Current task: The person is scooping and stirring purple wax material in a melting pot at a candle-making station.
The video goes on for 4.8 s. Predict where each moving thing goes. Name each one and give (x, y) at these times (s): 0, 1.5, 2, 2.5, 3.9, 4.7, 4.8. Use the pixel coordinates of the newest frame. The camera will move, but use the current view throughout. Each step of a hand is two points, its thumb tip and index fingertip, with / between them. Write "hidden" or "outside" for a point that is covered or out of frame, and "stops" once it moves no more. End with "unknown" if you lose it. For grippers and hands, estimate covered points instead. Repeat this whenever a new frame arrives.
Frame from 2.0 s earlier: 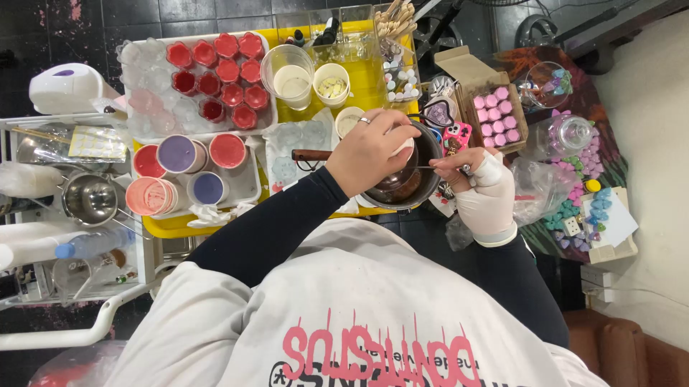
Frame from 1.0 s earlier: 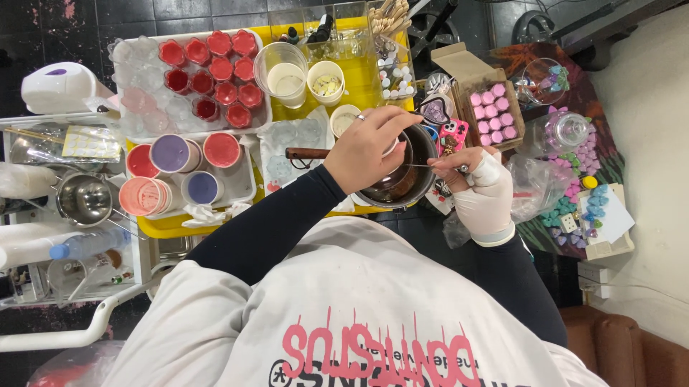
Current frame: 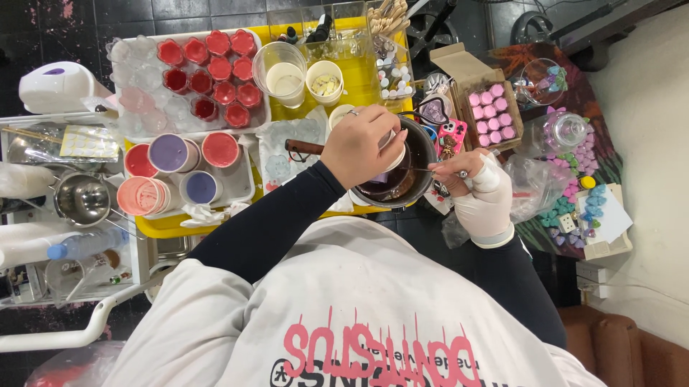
empty paper cup: (390, 152) (322, 159) (288, 218) (149, 232) hidden (130, 198) (130, 198)
long thin metal spoon: (424, 170) (421, 154) (400, 148) (407, 143) (403, 148) stops
left hand: (402, 136)/(393, 134) (266, 125)/(333, 132) (294, 252)/(296, 194) (192, 229)/(134, 217) (206, 178)/(117, 157) (204, 160)/(160, 140) (203, 162)/(159, 139)
right hand: (437, 171)/(442, 174) (443, 141)/(451, 137) (420, 150)/(425, 155) (428, 142)/(431, 143) (424, 148)/(426, 147) (425, 155)/(430, 153) (426, 154)/(430, 152)

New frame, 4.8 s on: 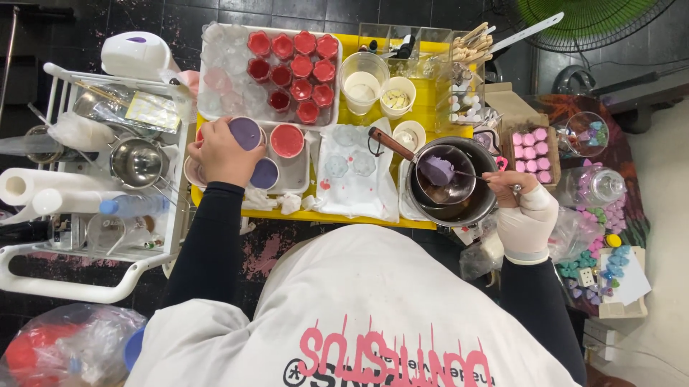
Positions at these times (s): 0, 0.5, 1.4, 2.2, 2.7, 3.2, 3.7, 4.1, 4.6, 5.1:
paper cup of purple wax: (244, 133) (239, 131) (304, 148) (367, 162) (367, 159) (370, 167) stops
long thin metal spoon: (472, 175) (471, 177) (485, 182) (499, 193) (496, 205) (505, 172) (490, 183) (487, 187) (457, 205) (471, 199)
left hand: (264, 147)/(231, 118) (260, 143)/(225, 118) (299, 156)/(304, 120) (377, 190)/(374, 144) (378, 184)/(371, 143) (381, 193)/(373, 148) (383, 195)/(372, 149) (384, 191)/(374, 152) stops
right hand: (492, 183)/(497, 182) (491, 182)/(496, 180) (501, 191)/(505, 191) (507, 211)/(511, 215) (518, 221)/(505, 225) (521, 172)/(529, 171) (500, 186)/(507, 184) (493, 195)/(502, 196) (459, 202)/(459, 203) (469, 204)/(470, 206)

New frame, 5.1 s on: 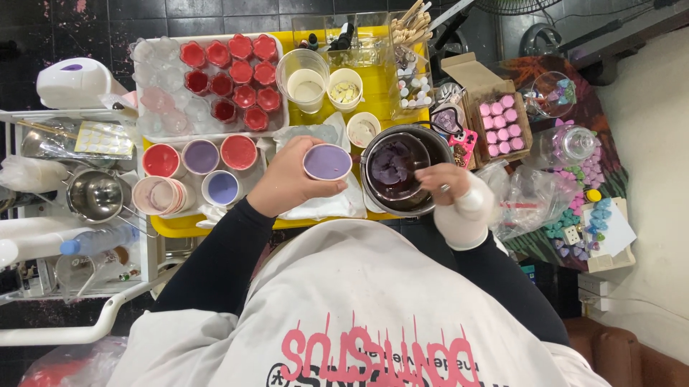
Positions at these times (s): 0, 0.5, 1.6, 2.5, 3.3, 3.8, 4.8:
paper cup of purple wax: (326, 163) (325, 161) (320, 168) (339, 189) (387, 203) (367, 211) (368, 205)
long thin metal spoon: (413, 182) (444, 152) (426, 152) stops
left hand: (343, 186)/(327, 150) (342, 185)/(327, 147) (336, 193)/(326, 152) (363, 221)/(345, 162) (372, 267)/(376, 146) (371, 219)/(371, 166) (376, 216)/(374, 173)
right hand: (428, 185)/(428, 187) (479, 148)/(486, 145) (450, 144)/(445, 136) (503, 154)/(517, 143) (370, 239)/(377, 177) (346, 241)/(353, 198) (346, 237)/(354, 190)

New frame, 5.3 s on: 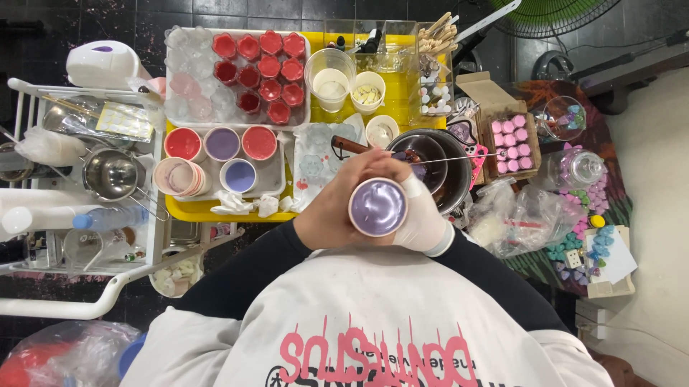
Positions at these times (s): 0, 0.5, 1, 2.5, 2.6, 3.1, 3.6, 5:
paper cup of purple wax: (378, 207) (378, 217) (375, 210) (374, 213) (373, 214) (371, 208) (362, 204) (373, 210)
left hand: (387, 235)/(376, 151) (386, 221)/(382, 174) (385, 222)/(383, 176) (383, 223)/(383, 170) (383, 221)/(382, 171) (384, 227)/(380, 171) (374, 236)/(381, 170) (377, 225)/(387, 167)
right hand: (357, 237)/(377, 172) (350, 243)/(366, 190) (351, 239)/(364, 182) (351, 244)/(362, 192) (350, 242)/(361, 196) (348, 237)/(363, 189) (356, 253)/(364, 171) (348, 241)/(372, 188)

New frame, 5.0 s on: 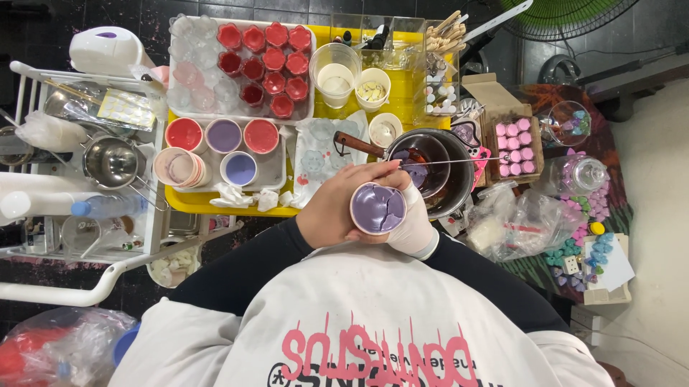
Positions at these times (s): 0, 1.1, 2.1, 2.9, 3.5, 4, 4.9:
paper cup of purple wax: (378, 209) (373, 206) (385, 196) (394, 180) (405, 174) stops
long thin metal spoon: (450, 161) (450, 161) (450, 161) (457, 160) (460, 166) (461, 172) (456, 175)
left hand: (382, 224)/(394, 166) (387, 237)/(390, 159) (396, 204)/(397, 148) (401, 195)/(397, 154) (397, 194)/(406, 153) (385, 174)/(403, 155) (400, 195)/(410, 159)
right hand: (352, 238)/(377, 186) (350, 233)/(375, 183) (363, 230)/(390, 166) (490, 149)/(478, 141) (490, 162)/(480, 165) (486, 172)/(476, 173) (478, 182)/(469, 182)

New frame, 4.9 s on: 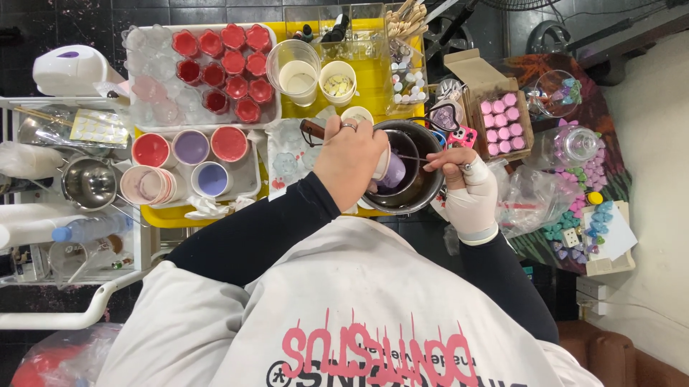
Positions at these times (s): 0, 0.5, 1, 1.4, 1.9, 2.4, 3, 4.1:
paper cup of purple wax: (378, 161) (368, 153) (350, 166) (354, 191) (348, 194) (339, 193) (334, 188) (336, 184)
long thin metal spoon: (418, 159) (420, 156) (427, 150) (418, 159) (427, 152) (432, 150) (427, 150) (423, 149)
left hand: (372, 184)/(377, 147) (378, 194)/(362, 130) (320, 133)/(349, 139) (329, 153)/(365, 162) (322, 146)/(354, 164) (332, 149)/(345, 165) (324, 150)/(345, 157) (323, 152)/(347, 162)
right hand: (445, 164)/(439, 164) (446, 169)/(442, 168) (460, 148)/(451, 146) (453, 155)/(445, 135) (448, 147)/(449, 121) (459, 142)/(460, 120) (450, 145)/(451, 123) (445, 143)/(444, 127)

